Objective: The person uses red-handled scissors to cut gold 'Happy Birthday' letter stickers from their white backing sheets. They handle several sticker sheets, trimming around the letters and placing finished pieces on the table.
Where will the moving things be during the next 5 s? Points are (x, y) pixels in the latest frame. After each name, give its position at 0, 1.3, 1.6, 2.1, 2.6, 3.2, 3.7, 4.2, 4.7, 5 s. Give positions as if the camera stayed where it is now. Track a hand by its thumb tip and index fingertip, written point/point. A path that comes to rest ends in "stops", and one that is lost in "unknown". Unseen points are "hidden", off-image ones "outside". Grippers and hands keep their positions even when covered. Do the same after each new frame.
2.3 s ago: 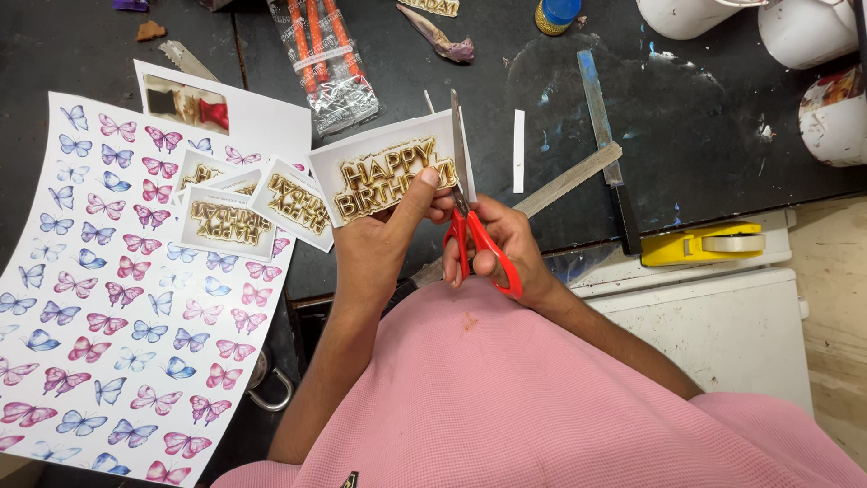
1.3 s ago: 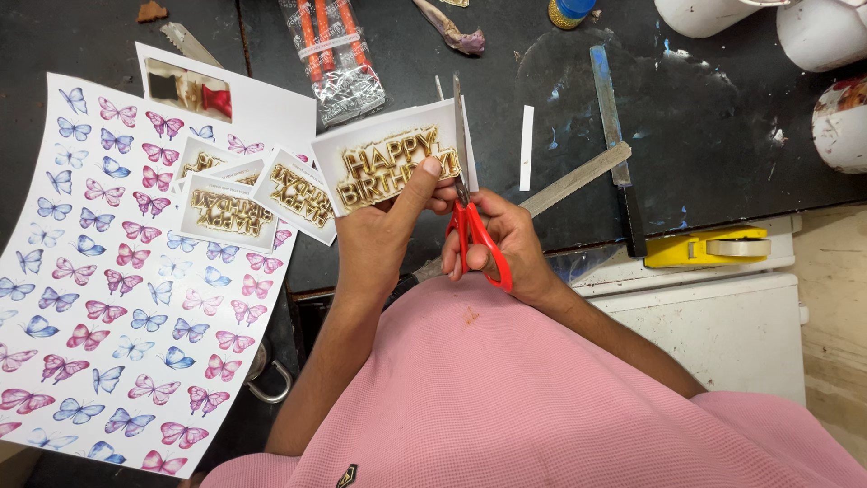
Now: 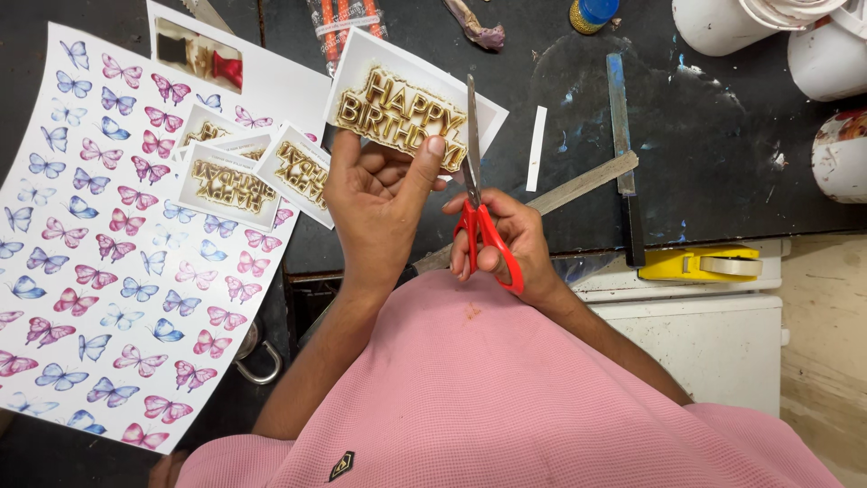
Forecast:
gold Happy Birthday sticker card: (410, 108) (429, 118) (433, 113) (429, 109) (436, 90) (452, 94) (466, 101) stops
left hand: (430, 144)/(405, 125) (444, 152)/(439, 141) (446, 151)/(440, 134) (444, 144)/(428, 125) (440, 138)/(370, 72) (448, 159)/(397, 53) (457, 168)/(416, 55) stops
right hand: (490, 262)/(450, 208) (495, 261)/(453, 197) (493, 261)/(447, 188) (489, 264)/(448, 193) (485, 267)/(447, 189) (489, 270)/(448, 206) (493, 278)/(450, 213) (499, 278)/(452, 215) (488, 277)/(451, 216) (487, 279)/(452, 216)

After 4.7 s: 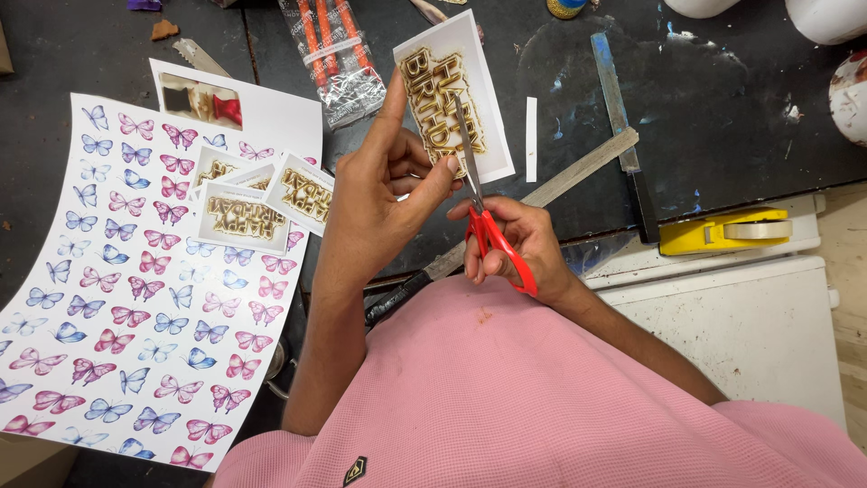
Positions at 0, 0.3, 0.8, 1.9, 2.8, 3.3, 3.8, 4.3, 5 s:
red-handled scissors: (478, 205) (479, 205) (478, 212) (491, 213) (506, 199) (504, 195) (500, 191) (493, 192) (490, 201)
gold Happy Birthday sticker card: (451, 103) (451, 105) (450, 107) (460, 122) (457, 160) (452, 171) (451, 166) (444, 149) (446, 131)
left hand: (450, 163)/(399, 68) (449, 164)/(396, 69) (450, 163)/(395, 69) (463, 156)/(450, 139) (472, 175)/(477, 166) (482, 181)/(484, 178) (481, 178)/(484, 173) (458, 166)/(460, 162) (454, 150)/(442, 136)
right hand: (491, 268)/(454, 215) (491, 270)/(455, 215) (492, 276)/(454, 220) (519, 280)/(466, 227) (546, 266)/(467, 210) (545, 261)/(474, 215) (528, 256)/(472, 201) (516, 257)/(467, 202) (516, 269)/(462, 215)

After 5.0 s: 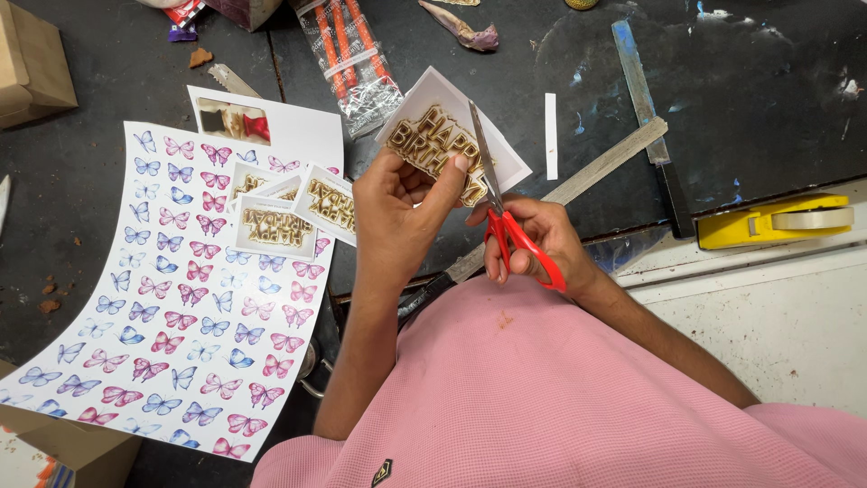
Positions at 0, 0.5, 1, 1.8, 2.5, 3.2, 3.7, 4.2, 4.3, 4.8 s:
red-handled scissors: (497, 205) (496, 209) (493, 214) (496, 211) (510, 198) (517, 199) (511, 214) stops
gold Happy Birthday sticker card: (448, 142) (449, 144) (445, 149) (444, 155) (455, 170) (464, 168) (447, 187) (450, 195) (451, 200) (463, 213)
left hand: (456, 159)/(446, 147) (458, 162)/(449, 147) (453, 171)/(446, 155) (456, 174)/(448, 159) (467, 178)/(465, 157) (422, 168)/(418, 134) (408, 187)/(412, 149) (418, 204)/(418, 173) (421, 211)/(421, 177) (441, 221)/(444, 192)
right hand: (524, 267)/(475, 222) (533, 268)/(474, 228) (529, 277)/(472, 233) (535, 272)/(474, 232) (553, 257)/(496, 154) (566, 257)/(499, 152) (580, 260)/(481, 168) (567, 268)/(481, 169) stops

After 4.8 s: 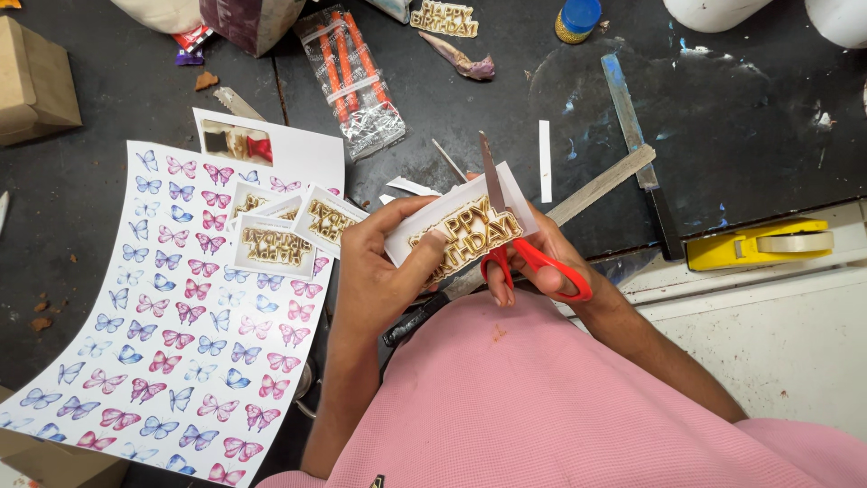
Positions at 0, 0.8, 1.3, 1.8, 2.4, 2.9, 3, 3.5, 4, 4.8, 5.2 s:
red-handled scissors: (505, 233) (506, 220) (510, 222) (509, 214) (502, 216) (495, 219) (493, 220) (489, 220) (482, 230) stops
gold Happy Birthday sticker card: (461, 226) (474, 215) (475, 214) (482, 208) (473, 207) (446, 201) (438, 193) (431, 191) (418, 191) (425, 190) (419, 183)
left hand: (439, 234)/(442, 206) (456, 222)/(454, 200) (459, 222)/(454, 199) (466, 214)/(460, 189) (456, 216)/(452, 195) (428, 206)/(406, 166) (415, 191)/(386, 156) (462, 194)/(460, 187) (456, 204)/(447, 192) (463, 203)/(454, 192) (459, 200)/(448, 185)
right hand: (561, 281)/(473, 180) (555, 272)/(485, 220) (556, 276)/(482, 212) (543, 268)/(486, 209) (524, 273)/(500, 184) (512, 277)/(495, 183) (511, 280)/(494, 184) (501, 284)/(488, 188) (504, 289)/(481, 190) (504, 283)/(483, 186) (500, 283)/(484, 182)

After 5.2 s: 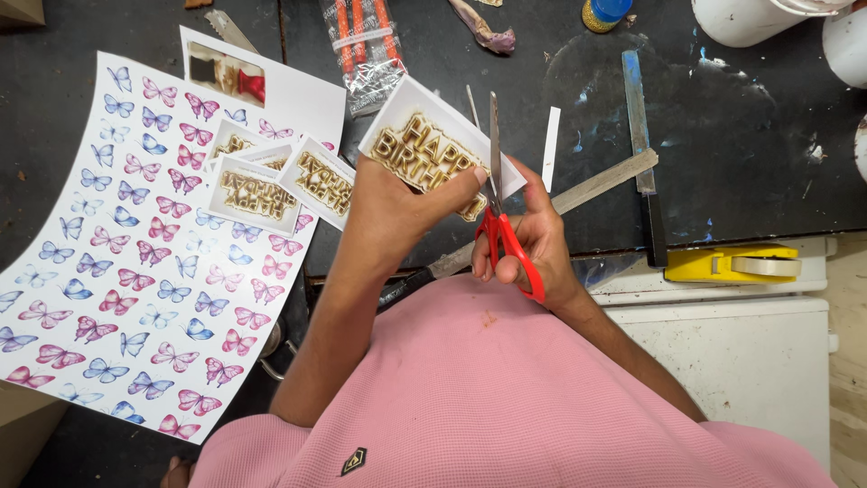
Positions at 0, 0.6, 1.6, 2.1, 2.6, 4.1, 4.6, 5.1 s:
red-handled scissors: (494, 206) (499, 191) (500, 184) (487, 196) (486, 197) (492, 193) (495, 183) (490, 186)
gold Happy Birthday sticker card: (436, 146) (444, 128) (460, 109) (458, 112) (458, 112) (456, 124) (456, 126) (449, 121)
left hand: (478, 174)/(468, 154) (467, 161)/(412, 110) (467, 148)/(391, 36) (453, 158)/(407, 20) (448, 162)/(409, 19) (460, 168)/(419, 55) (469, 159)/(412, 89) (460, 159)/(404, 67)
right hand: (507, 273)/(501, 156) (504, 254)/(508, 158) (516, 242)/(512, 141) (501, 251)/(494, 152) (497, 254)/(495, 157) (510, 245)/(492, 156) (508, 238)/(500, 149) (495, 240)/(500, 151)

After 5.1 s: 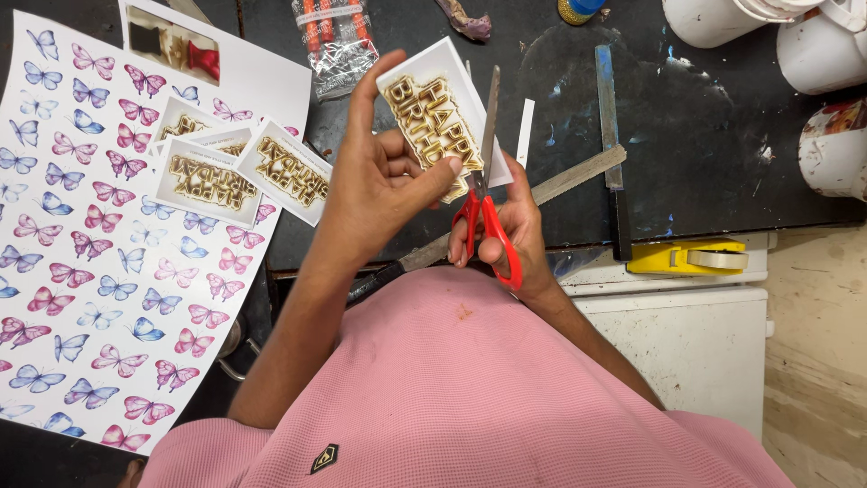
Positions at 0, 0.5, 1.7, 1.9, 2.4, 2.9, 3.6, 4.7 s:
gold Happy Birthday sticker card: (442, 119) (439, 120) (434, 124) (436, 124) (444, 131) (441, 129) (445, 137) (452, 144)
left hand: (454, 162)/(393, 55) (444, 168)/(384, 30) (437, 170)/(381, 25) (429, 176)/(375, 35) (441, 179)/(392, 30) (436, 180)/(387, 37) (436, 192)/(398, 38) (423, 205)/(414, 51)
right hand: (491, 251)/(489, 148) (486, 257)/(485, 148) (475, 263)/(485, 155) (472, 262)/(487, 155) (483, 257)/(488, 152) (476, 257)/(486, 152) (484, 264)/(486, 155) (489, 269)/(487, 154)

